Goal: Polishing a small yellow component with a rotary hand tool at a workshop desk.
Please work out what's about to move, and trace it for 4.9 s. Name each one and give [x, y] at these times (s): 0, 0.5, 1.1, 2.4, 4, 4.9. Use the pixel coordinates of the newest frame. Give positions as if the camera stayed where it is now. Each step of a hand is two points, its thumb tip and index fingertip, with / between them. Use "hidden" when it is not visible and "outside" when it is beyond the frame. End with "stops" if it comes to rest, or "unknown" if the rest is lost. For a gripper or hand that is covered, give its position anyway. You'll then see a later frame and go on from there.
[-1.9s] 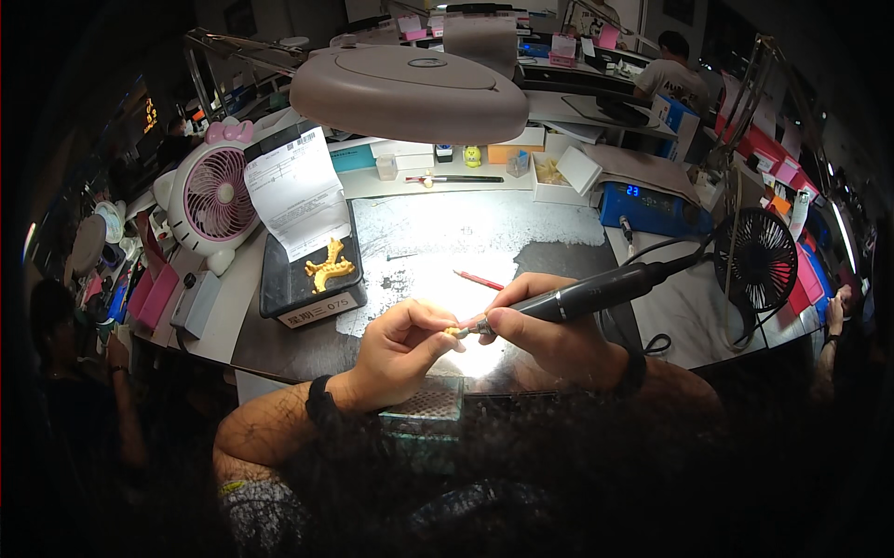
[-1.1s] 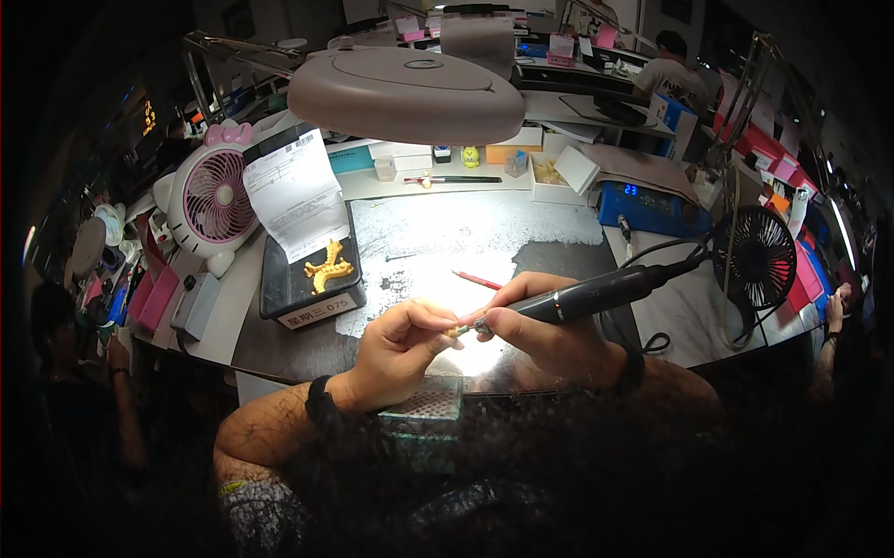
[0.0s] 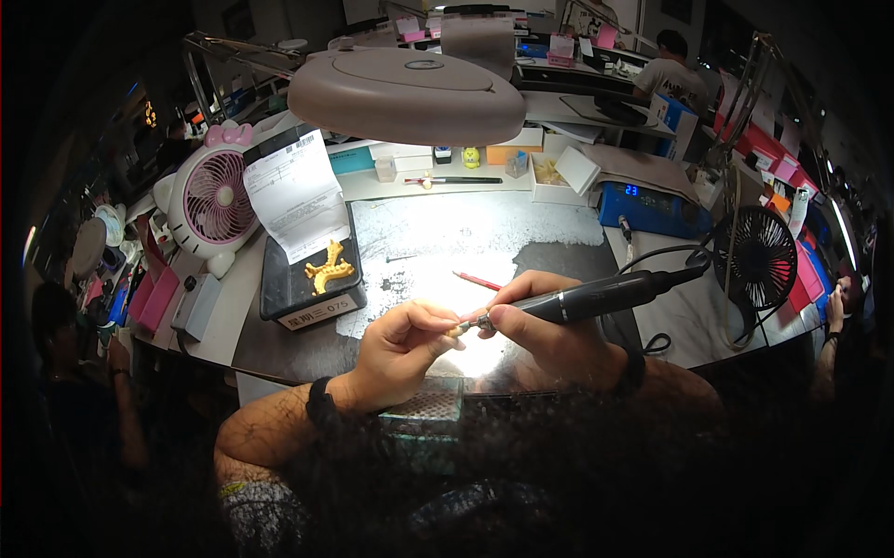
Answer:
black rotary hand tool: [584, 300] [584, 302] [581, 304] [562, 322] [542, 354] [535, 343]
right hand: [491, 316]/[491, 311] [490, 320]/[489, 318] [487, 324]/[484, 325] [483, 315]/[484, 287] [470, 357]/[466, 319] [467, 334]/[467, 296]

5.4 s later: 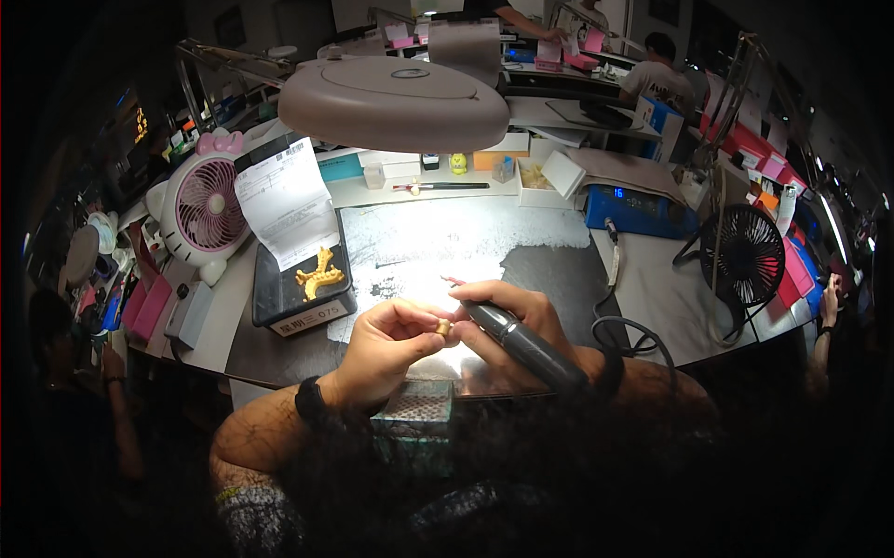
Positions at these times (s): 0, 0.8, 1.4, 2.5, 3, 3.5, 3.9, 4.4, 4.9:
black rotary hand tool: [521, 343] [525, 347] [574, 307] [568, 304] stops
right hand: [461, 333]/[456, 299] [457, 337]/[454, 300] [492, 307]/[472, 286] [476, 322]/[477, 321] [474, 325]/[475, 325] [476, 324]/[475, 325] [476, 322]/[477, 322] [474, 325]/[475, 324] [477, 318]/[477, 318]

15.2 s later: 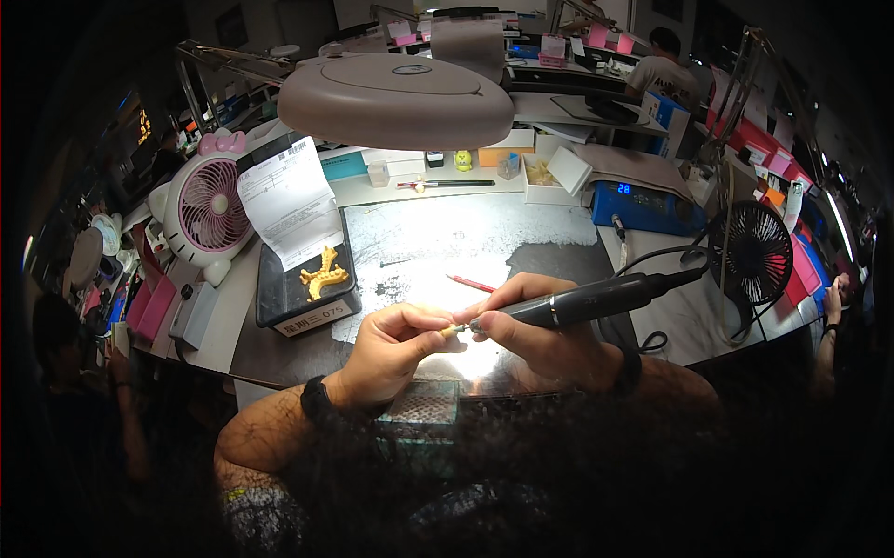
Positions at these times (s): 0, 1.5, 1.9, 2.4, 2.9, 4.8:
black rotary hand tool: [577, 303] [577, 304] [576, 301] [577, 301] [548, 324] [547, 335]
left hand: [438, 337]/[444, 327] [440, 341]/[445, 333] [442, 342]/[446, 333] [443, 341]/[445, 332] [446, 342]/[437, 325] [448, 354]/[444, 341]
right hand: [481, 323]/[482, 319] [478, 325]/[479, 322] [482, 322]/[481, 321] [482, 322]/[481, 318] [464, 321]/[462, 295] [464, 345]/[455, 313]

